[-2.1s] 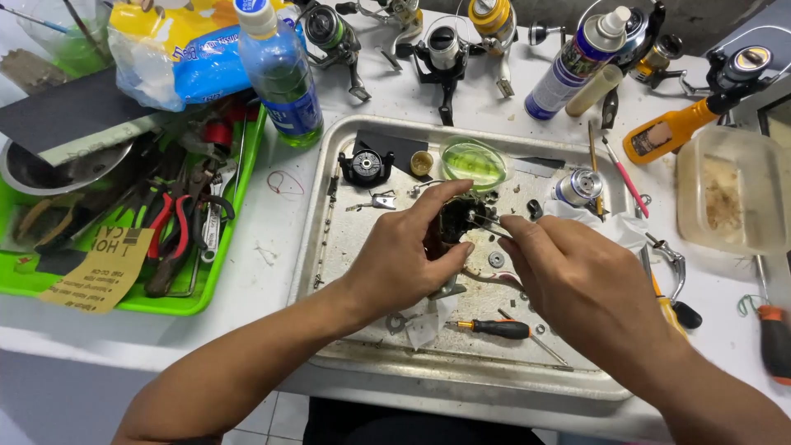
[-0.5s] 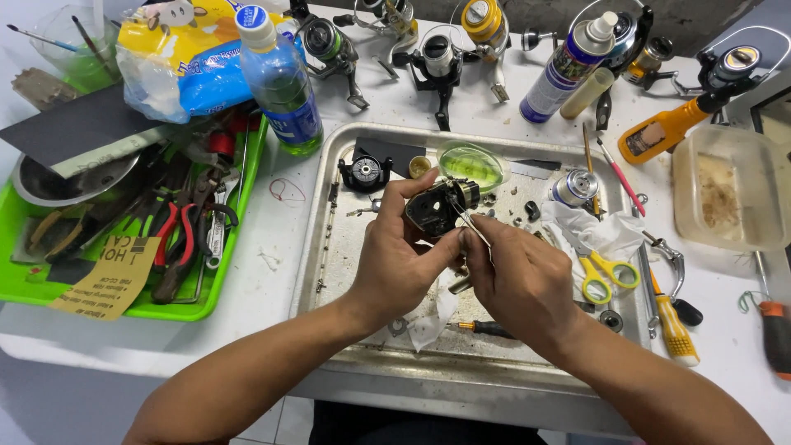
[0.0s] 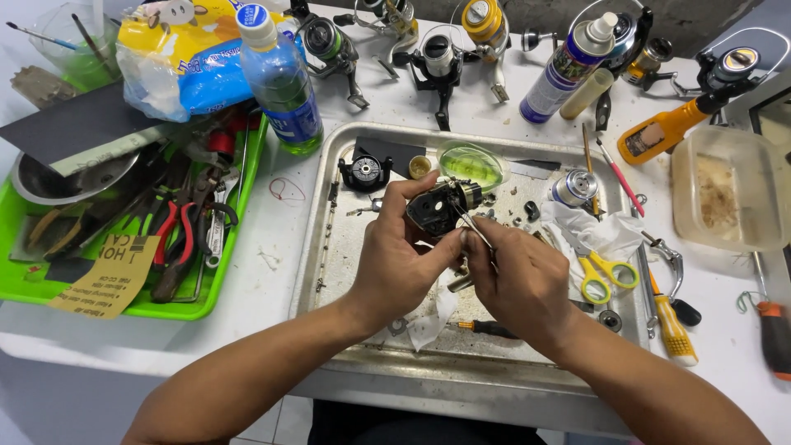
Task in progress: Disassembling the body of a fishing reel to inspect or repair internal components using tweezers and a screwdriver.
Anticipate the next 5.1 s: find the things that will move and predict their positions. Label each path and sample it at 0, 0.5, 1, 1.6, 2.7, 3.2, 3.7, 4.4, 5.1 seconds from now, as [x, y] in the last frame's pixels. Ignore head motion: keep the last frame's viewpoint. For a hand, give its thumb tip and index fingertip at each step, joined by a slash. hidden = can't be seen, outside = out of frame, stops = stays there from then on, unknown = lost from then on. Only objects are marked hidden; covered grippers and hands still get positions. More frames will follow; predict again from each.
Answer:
black fishing reel body with silver foot: [440, 208] [441, 209] [437, 204] [453, 223] [456, 239] [463, 236] [456, 235] [458, 234] [435, 204]
metal tweezers: [476, 230] [475, 227] [485, 230] [560, 206] [510, 269] [509, 249] [501, 241] [508, 230] [515, 219]
left hand: [462, 235]/[439, 177] [463, 233]/[438, 177] [462, 230]/[437, 174] [460, 256]/[465, 197] [455, 268]/[474, 212] [474, 265]/[480, 199] [467, 264]/[467, 194] [462, 262]/[466, 190] [448, 231]/[443, 160]
right hand: [471, 234]/[471, 221] [473, 239]/[473, 225] [483, 241]/[486, 223] [572, 216]/[569, 204] [518, 278]/[514, 259] [518, 263]/[515, 247] [506, 252]/[503, 244] [506, 241]/[504, 254] [532, 232]/[529, 233]

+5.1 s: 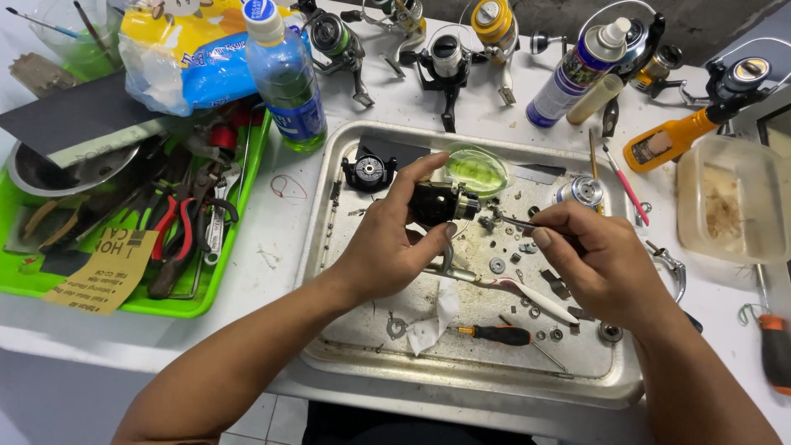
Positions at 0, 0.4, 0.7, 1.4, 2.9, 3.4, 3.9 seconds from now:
black fishing reel body with silver foot: [440, 205] [449, 228] [450, 229] [460, 234] [455, 236] [446, 217] [452, 223]
metal tweezers: [519, 222] [550, 244] [547, 248] [510, 255] [502, 249] [529, 238] [537, 233]
left hand: [453, 233]/[449, 161] [450, 260]/[473, 188] [452, 260]/[475, 191] [463, 263]/[474, 213] [462, 267]/[473, 212] [450, 245]/[459, 191] [457, 245]/[462, 199]
right hand: [537, 237]/[533, 237] [567, 259]/[560, 243] [560, 260]/[553, 247] [522, 271]/[520, 256] [507, 255]/[508, 249] [545, 254]/[543, 247] [547, 246]/[543, 236]

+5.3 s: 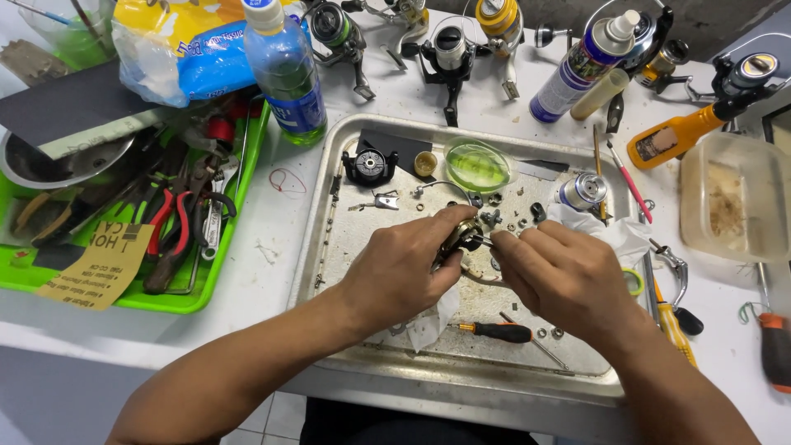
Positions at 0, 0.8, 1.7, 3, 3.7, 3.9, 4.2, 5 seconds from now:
black fishing reel body with silver foot: [461, 237] [451, 225] [450, 213] [451, 190] [533, 206] [528, 211] [520, 209] [598, 182]
metal tweezers: [488, 244] [517, 254] [499, 255] hidden [483, 297] stops
sandpaper piece, black with tan printed back: [100, 263] [100, 263] [100, 263] [100, 263] [100, 263] [100, 263] [100, 263] [106, 220]
left hand: [459, 256]/[475, 211] [454, 241]/[469, 195] [451, 237]/[466, 192] [456, 215]/[454, 140] [374, 213]/[382, 203] [147, 144]/[159, 141] [137, 240]/[120, 217] [109, 238]/[96, 225]
right hand: [495, 249]/[497, 238] [525, 267]/[525, 258] [513, 268]/[502, 257] [497, 259]/[484, 245] [504, 256]/[479, 248] [507, 254]/[484, 247] [503, 254]/[482, 239] [564, 234]/[541, 222]

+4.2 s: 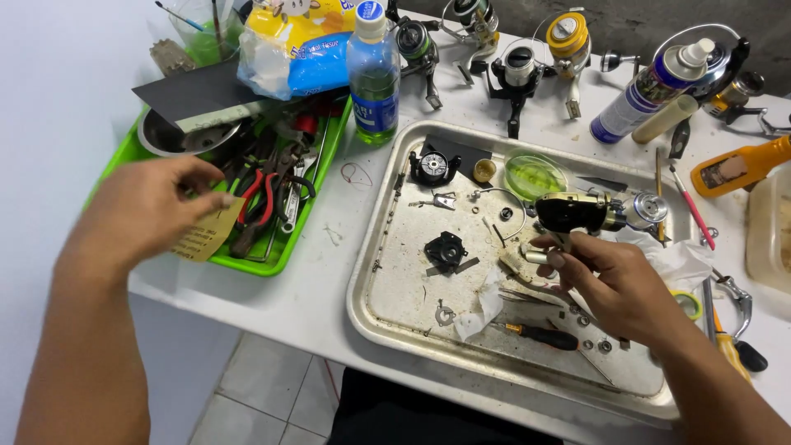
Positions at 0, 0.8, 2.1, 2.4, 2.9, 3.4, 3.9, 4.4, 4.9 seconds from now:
black fishing reel body with silver foot: [575, 215] [656, 196] outside outside [680, 215] [653, 228] [660, 221] stops
sandpaper piece, black with tan printed back: [210, 230] [207, 187] [208, 204] stops
red-handled pliers: [257, 195] [257, 195] [257, 195] [257, 195] [257, 195] [257, 195] [258, 201] [258, 206] [224, 217]
left hand: [233, 204]/[220, 185] [205, 203]/[196, 192] [462, 183]/[454, 170] [392, 143]/[381, 134] [306, 172]/[300, 160] [256, 199]/[244, 168] [290, 210]/[304, 173] [244, 201]/[275, 197] [205, 187]/[219, 187]
right hand: [555, 255]/[533, 242] [617, 243]/[593, 231] [736, 175]/[702, 170] [720, 190]/[691, 184] [675, 263]/[663, 261] [661, 280]/[640, 285] [662, 273]/[647, 280] [662, 275]/[653, 281] [660, 272]/[642, 281]

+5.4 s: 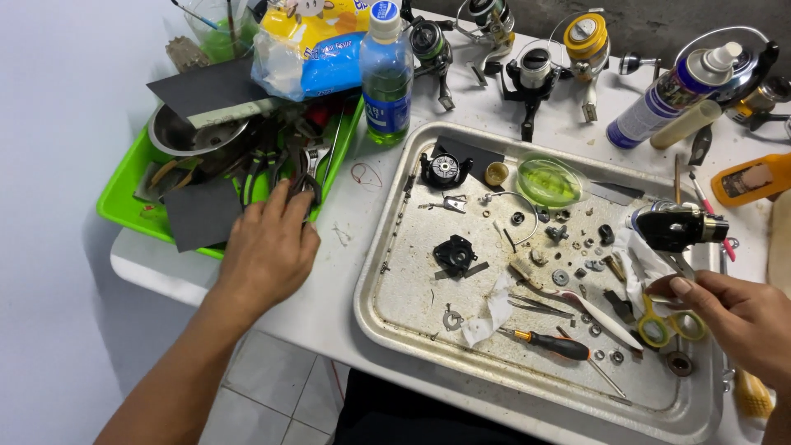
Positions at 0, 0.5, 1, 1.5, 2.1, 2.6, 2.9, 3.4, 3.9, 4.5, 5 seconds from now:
black fishing reel body with silver foot: [676, 230] [678, 231] [675, 228] [682, 231] [736, 222] outside [790, 221] outside outside [776, 268] [775, 270]
sandpaper piece, black with tan printed back: [201, 214] [210, 213] [221, 211] [77, 172] [207, 200] [183, 200] stops
red-handled pliers: [256, 218] [273, 222] stops
left hand: [310, 228]/[308, 194] [215, 261]/[213, 201] [243, 238]/[187, 183] [107, 184]/[31, 142] [245, 186]/[222, 154] [491, 340]/[501, 295] [485, 300]/[475, 300] [409, 239]/[376, 179] [397, 225]/[370, 168] [387, 231]/[378, 164] [392, 230]/[384, 165]
right hand: [677, 284]/[663, 288] [679, 288]/[670, 301] [676, 279]/[656, 289] [681, 287]/[664, 295] [716, 271]/[684, 276] [753, 271]/[718, 273] [749, 276]/[717, 279] [747, 290]/[710, 288] [758, 312]/[725, 292] [740, 313]/[699, 305] [741, 313]/[698, 306]

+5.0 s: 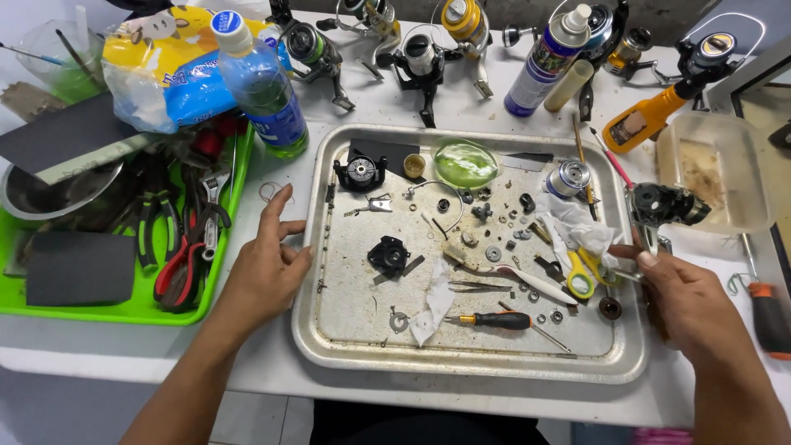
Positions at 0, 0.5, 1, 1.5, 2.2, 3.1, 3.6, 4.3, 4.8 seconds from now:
black fishing reel body with silver foot: [665, 206] [685, 196] [497, 197] [469, 210] [590, 146] [558, 154] [561, 156] [562, 161] [560, 165]
silver adjustable wrench: [211, 214] [211, 214] [211, 214] [211, 214] [211, 214] [211, 214] [211, 214] [164, 198] [206, 227]
left hand: [311, 251]/[288, 186] [296, 265]/[286, 226] [466, 275]/[474, 232] [469, 250]/[471, 235] [217, 168]/[196, 155] [213, 216]/[220, 211] [153, 246]/[179, 218] [124, 219]/[113, 231] [193, 262]/[193, 231]
right hand: [646, 252]/[613, 253] [655, 248]/[630, 239] [488, 259]/[462, 255] [450, 263]/[462, 280] [547, 201]/[526, 198] [525, 211]/[507, 202] [526, 215]/[511, 204] stops

